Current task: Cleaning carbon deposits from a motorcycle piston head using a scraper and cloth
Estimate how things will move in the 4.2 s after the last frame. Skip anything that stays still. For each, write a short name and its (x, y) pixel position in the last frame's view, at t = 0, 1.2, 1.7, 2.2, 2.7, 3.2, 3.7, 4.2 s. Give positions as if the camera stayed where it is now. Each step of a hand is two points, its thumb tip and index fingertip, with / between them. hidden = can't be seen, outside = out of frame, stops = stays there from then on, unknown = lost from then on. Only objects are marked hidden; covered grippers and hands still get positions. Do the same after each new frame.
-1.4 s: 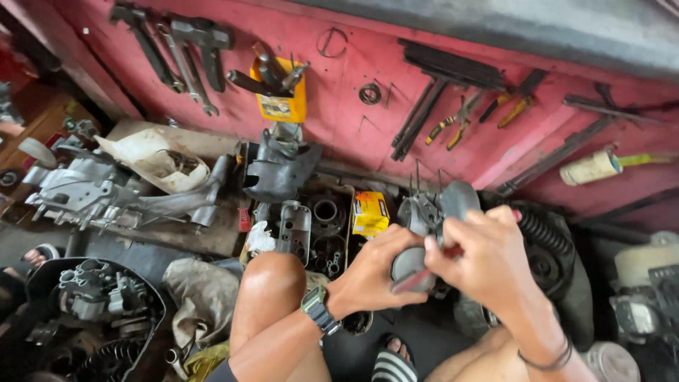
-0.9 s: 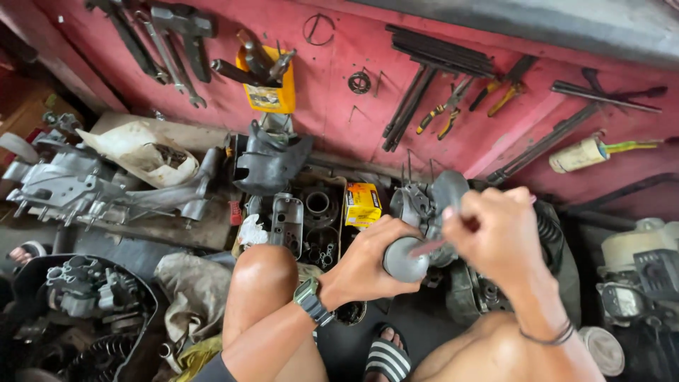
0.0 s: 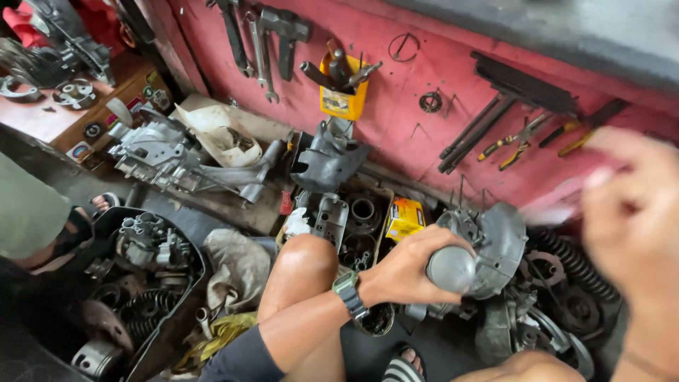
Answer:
grey metal motorcycle piston: (451, 270) (527, 348) (471, 311) (445, 272) (450, 271) stops
thin red scraper blade: (573, 191) (562, 322) (505, 296) (472, 273) (491, 267) (513, 260) (509, 264) (500, 268)
left hand: (456, 297)/(468, 256) outside/(551, 319) (478, 338)/(492, 287) (453, 296)/(465, 253) (458, 296)/(469, 253) stops
right hand: (593, 176)/(594, 187) (568, 278)/(595, 302) (514, 267)/(532, 280) (483, 248)/(495, 258) (504, 240)/(515, 253) (517, 239)/(533, 259) (510, 248)/(520, 256) (504, 247)/(522, 265)

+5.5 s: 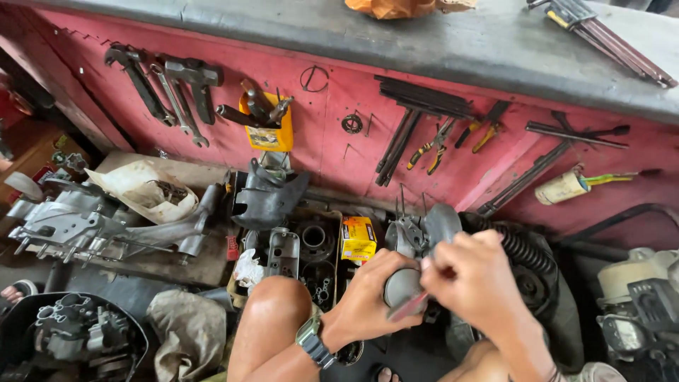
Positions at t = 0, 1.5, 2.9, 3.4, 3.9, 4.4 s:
thin red scraper blade: (429, 291) (428, 293) (430, 295) (446, 281) (456, 270) (433, 294)
right hand: (431, 263)/(446, 270) (432, 264)/(451, 274) (435, 265)/(450, 276) (448, 255)/(467, 270) (453, 254)/(465, 265) (440, 266)/(459, 276)

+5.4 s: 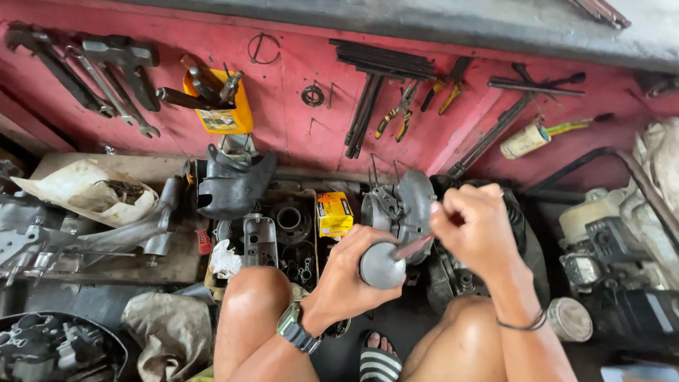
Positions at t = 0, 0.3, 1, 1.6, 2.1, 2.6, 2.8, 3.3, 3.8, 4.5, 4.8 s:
thin red scraper blade: (431, 238) (426, 243) (410, 261) (405, 262) (408, 259) (428, 238) (418, 246) (406, 257) (408, 258) (423, 234) (424, 232)
right hand: (429, 216)/(448, 228) (424, 218)/(443, 230) (411, 231)/(430, 239) (408, 234)/(426, 242) (413, 226)/(431, 238) (426, 216)/(445, 229) (415, 227)/(432, 235) (409, 225)/(430, 238) (411, 226)/(428, 235) (418, 217)/(433, 226) (420, 213)/(436, 225)

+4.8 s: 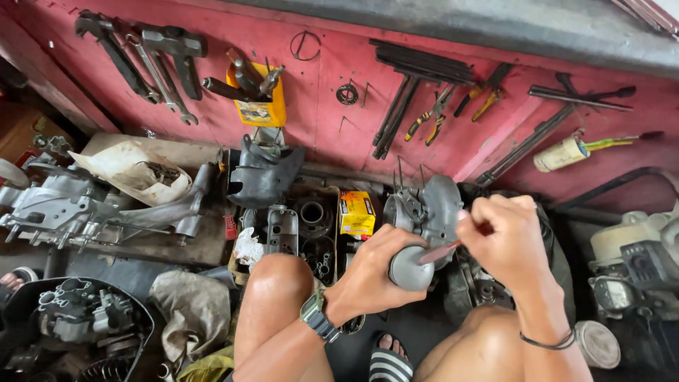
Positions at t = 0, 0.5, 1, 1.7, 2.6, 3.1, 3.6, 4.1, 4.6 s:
thin red scraper blade: (457, 244) (436, 264) (442, 264) (451, 253) (464, 252) (438, 262) (434, 267) (450, 255) (459, 245)
right hand: (454, 224)/(471, 238) (441, 233)/(460, 247) (448, 235)/(464, 245) (449, 230)/(468, 244) (458, 229)/(481, 247) (438, 230)/(462, 250) (443, 233)/(460, 249) (457, 228)/(475, 245) (453, 230)/(470, 240)

